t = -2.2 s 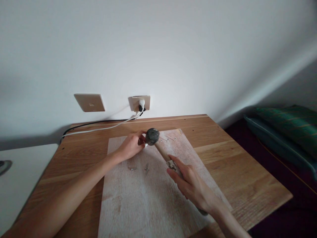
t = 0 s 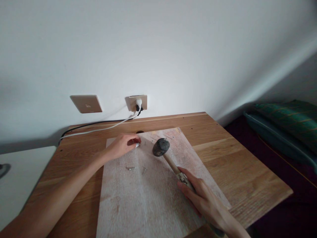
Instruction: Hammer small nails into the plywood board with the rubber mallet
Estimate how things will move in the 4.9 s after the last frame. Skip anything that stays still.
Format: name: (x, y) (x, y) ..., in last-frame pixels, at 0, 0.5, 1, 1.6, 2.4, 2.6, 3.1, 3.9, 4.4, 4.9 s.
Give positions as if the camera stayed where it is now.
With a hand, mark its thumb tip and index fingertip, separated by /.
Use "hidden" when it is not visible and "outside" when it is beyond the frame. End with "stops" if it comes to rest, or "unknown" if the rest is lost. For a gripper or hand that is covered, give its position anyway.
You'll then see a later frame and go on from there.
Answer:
rubber mallet with wooden handle: (177, 172) (172, 167) (160, 158) (160, 158) (160, 160) (167, 168) stops
small metal nail: (130, 168) (130, 168) (130, 168) (130, 168) (130, 168) (130, 168) (130, 167) (133, 144) stops
left hand: (135, 144)/(139, 144) (136, 144)/(139, 144) (134, 145)/(141, 136) (133, 145)/(141, 137) (133, 145)/(140, 137) (131, 156)/(131, 151) (125, 165)/(128, 165) (131, 145)/(133, 148) (131, 145)/(134, 148) (131, 145)/(135, 145)
right hand: (180, 182)/(177, 169) (174, 176)/(172, 165) (160, 166)/(158, 157) unknown

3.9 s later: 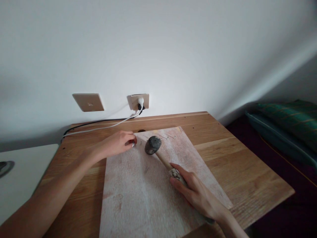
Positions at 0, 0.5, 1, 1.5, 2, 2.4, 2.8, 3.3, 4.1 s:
rubber mallet with wooden handle: (169, 168) (169, 168) (169, 168) (163, 158) (156, 158) (155, 159) (155, 160) (155, 160) (174, 171)
left hand: (132, 143)/(135, 147) (133, 144)/(136, 147) (133, 144)/(137, 144) (131, 145)/(137, 141) (130, 145)/(136, 140) (130, 145)/(137, 138) (130, 145)/(138, 138) (130, 145)/(138, 138) (143, 163)/(143, 160)
right hand: (173, 176)/(169, 165) (172, 176)/(169, 165) (172, 177)/(169, 166) (161, 168)/(160, 159) (155, 167)/(154, 157) (155, 169)/(154, 157) (155, 169)/(153, 158) (155, 170)/(154, 158) (177, 184)/(175, 170)

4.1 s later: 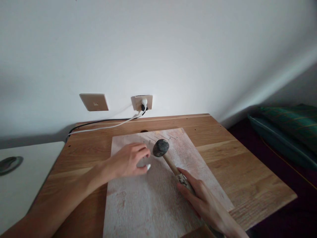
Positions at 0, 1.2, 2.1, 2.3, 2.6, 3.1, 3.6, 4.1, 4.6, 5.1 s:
rubber mallet with wooden handle: (176, 172) (177, 172) (177, 172) (178, 172) (178, 172) (177, 172) (157, 160) (154, 157) (151, 160) (152, 159)
small metal nail: (149, 171) (131, 143) (131, 145) (132, 144) (132, 144) (132, 144) (132, 141) hidden hidden hidden
left hand: (145, 163)/(146, 159) (129, 145)/(133, 145) (131, 146)/(130, 146) (130, 146)/(130, 145) (131, 145)/(132, 143) (130, 145)/(132, 142) (128, 146)/(131, 142) stops
right hand: (179, 184)/(177, 170) (179, 182)/(177, 170) (179, 181)/(177, 170) (179, 181)/(178, 170) (180, 181)/(178, 170) (179, 182)/(177, 170) (158, 170)/(155, 158) (153, 166)/(150, 156) (152, 169)/(148, 159) (152, 169)/(149, 158)

